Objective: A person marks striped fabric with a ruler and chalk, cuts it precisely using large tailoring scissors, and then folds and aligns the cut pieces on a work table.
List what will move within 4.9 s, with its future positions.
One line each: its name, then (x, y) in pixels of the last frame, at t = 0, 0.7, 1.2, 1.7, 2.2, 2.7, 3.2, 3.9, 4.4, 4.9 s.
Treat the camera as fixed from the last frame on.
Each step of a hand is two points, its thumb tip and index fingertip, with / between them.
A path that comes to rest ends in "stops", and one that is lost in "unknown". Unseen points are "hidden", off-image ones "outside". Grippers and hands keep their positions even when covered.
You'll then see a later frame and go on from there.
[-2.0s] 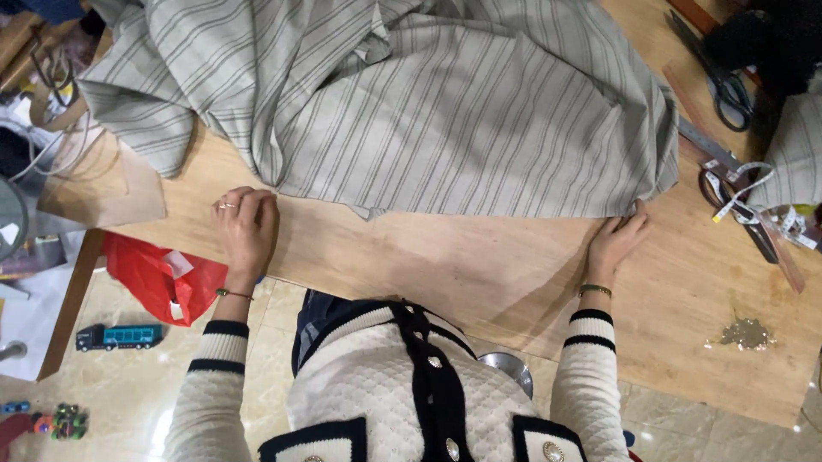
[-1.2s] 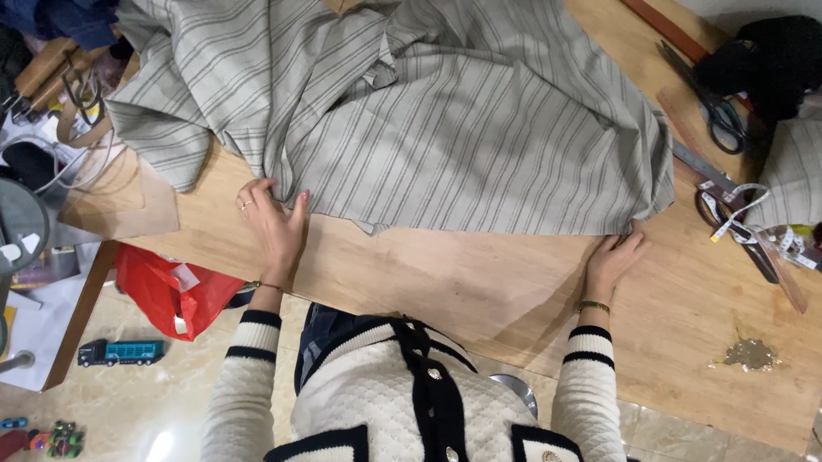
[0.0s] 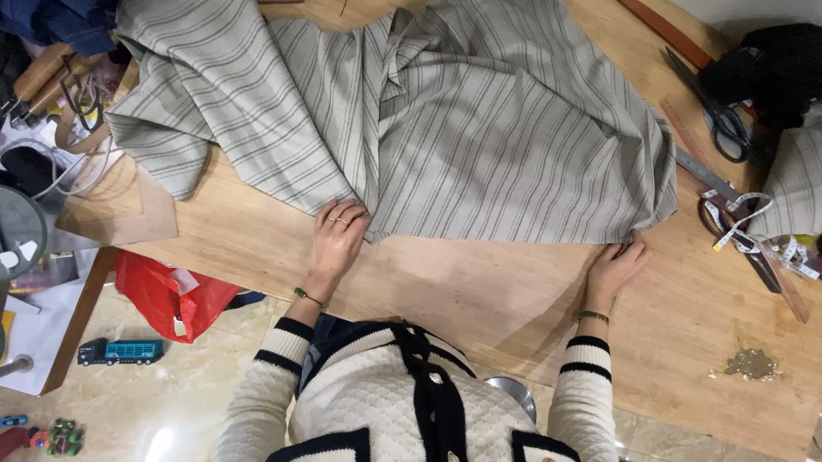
large grey striped garment: (411, 131) (407, 136) (405, 137) (403, 138) (406, 139) (401, 135) (366, 121) (404, 161) (421, 154) (414, 152)
grey striped fabric panel with folded edge: (796, 186) (796, 186) (796, 186) (796, 186) (796, 186) (796, 186) (796, 186) (821, 175) outside outside
left hand: (369, 219)/(368, 220) (370, 218)/(369, 218) (369, 216)/(371, 216) (370, 216)/(370, 217) (366, 219)/(364, 217) (360, 219)/(364, 192) (365, 219)/(373, 195) (469, 269)/(473, 247) (497, 275)/(502, 253) (600, 321)/(616, 315)
right hand: (619, 245)/(633, 230) (620, 244)/(633, 231) (621, 241)/(635, 228) (621, 242)/(636, 226) (620, 243)/(633, 228) (616, 243)/(634, 227) (706, 242)/(707, 240) (799, 236)/(795, 233) unknown

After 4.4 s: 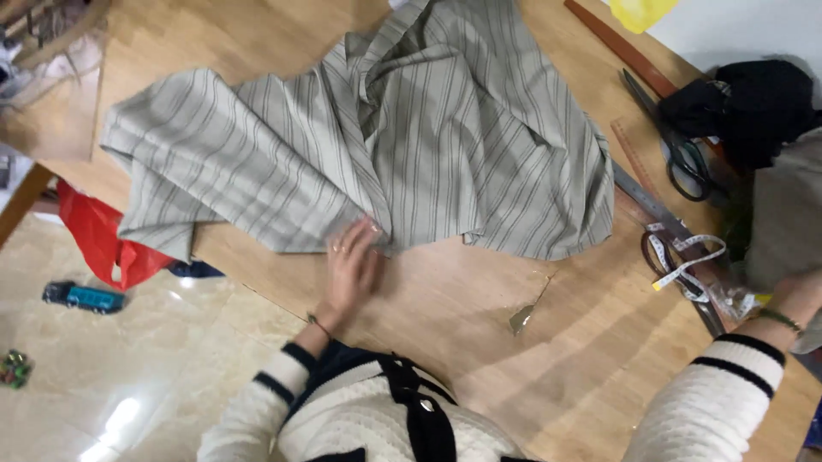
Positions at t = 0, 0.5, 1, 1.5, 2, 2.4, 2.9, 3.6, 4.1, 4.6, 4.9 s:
grey striped fabric panel with folded edge: (780, 241) (751, 255) (367, 270) (307, 242) (317, 248) (312, 252) (317, 251) (307, 238) (337, 269) (467, 239) (331, 199)
left hand: (380, 254)/(382, 228) (436, 301)/(450, 296) (309, 258)/(321, 246) (212, 220)/(159, 198) (300, 255)/(275, 230) (339, 229)/(315, 199) (286, 200)/(298, 205) (238, 191)/(238, 174) (251, 257)/(255, 251) (284, 266)/(287, 234) (202, 200)/(173, 180)

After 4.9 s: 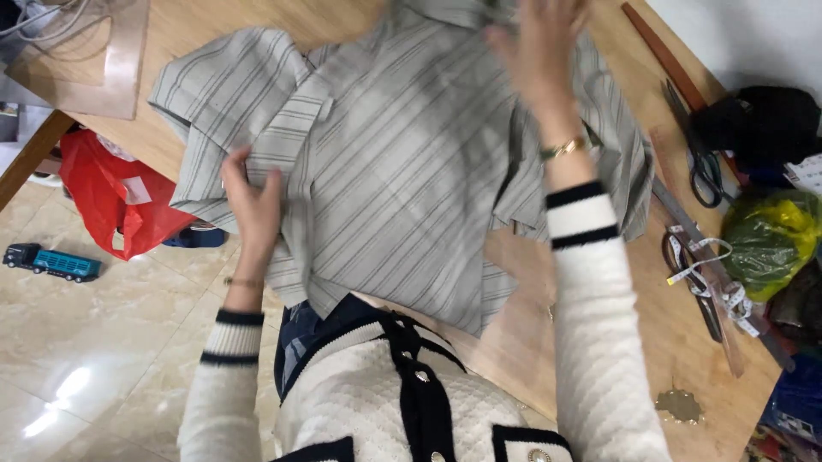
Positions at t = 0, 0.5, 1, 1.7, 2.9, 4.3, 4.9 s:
grey striped fabric panel with folded edge: (405, 180) (401, 165) (405, 192) (409, 165) (446, 166) (461, 158) (462, 157)
left hand: (277, 172)/(250, 148) (287, 260)/(285, 256) (250, 232)/(245, 234) (294, 256)/(275, 250) (346, 219)/(339, 211) (345, 234)/(342, 242) (346, 239)/(338, 250)
right hand: (481, 50)/(495, 1) (478, 244)/(493, 222) (601, 221)/(626, 211) (444, 214)/(450, 195) (368, 198)/(370, 200) (422, 186)/(425, 187) (425, 185)/(428, 191)

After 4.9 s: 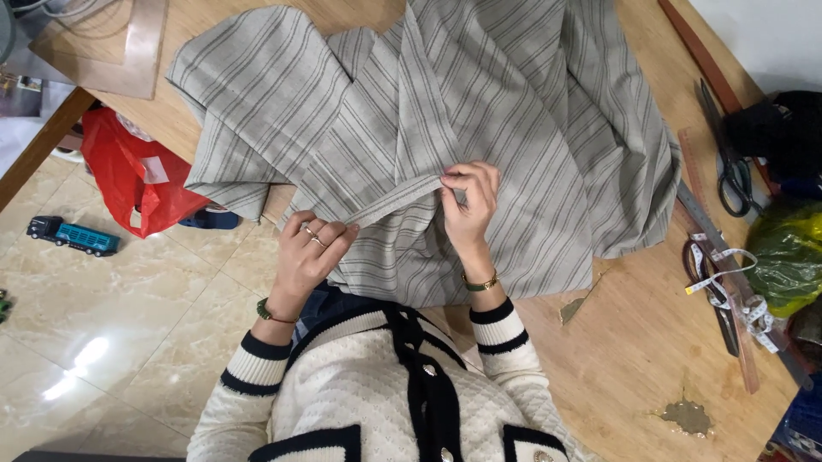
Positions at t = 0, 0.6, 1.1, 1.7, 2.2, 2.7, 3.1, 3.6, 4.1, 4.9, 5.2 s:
grey striped fabric panel with folded edge: (482, 148) (482, 149) (484, 149) (487, 145) (485, 145) (481, 156) (477, 156) (480, 157) (485, 157) (481, 165) (479, 165)
left hand: (358, 225)/(349, 236) (337, 204)/(341, 196) (318, 187)/(324, 192) (320, 188)/(317, 188) (321, 182)/(319, 181) (333, 170)/(330, 170) (340, 193)/(337, 191) (424, 294)/(415, 303) (418, 293)/(406, 295) (376, 228)/(376, 215) (364, 214)/(369, 211)
right hand: (441, 175)/(444, 181) (428, 185)/(434, 180) (425, 187)/(432, 170) (439, 175)/(446, 160) (441, 173)/(444, 162) (408, 224)/(408, 197) (410, 209)/(415, 204) (428, 196)/(425, 186) (429, 197)/(431, 185) (408, 216)/(408, 220) (406, 215)/(409, 221)

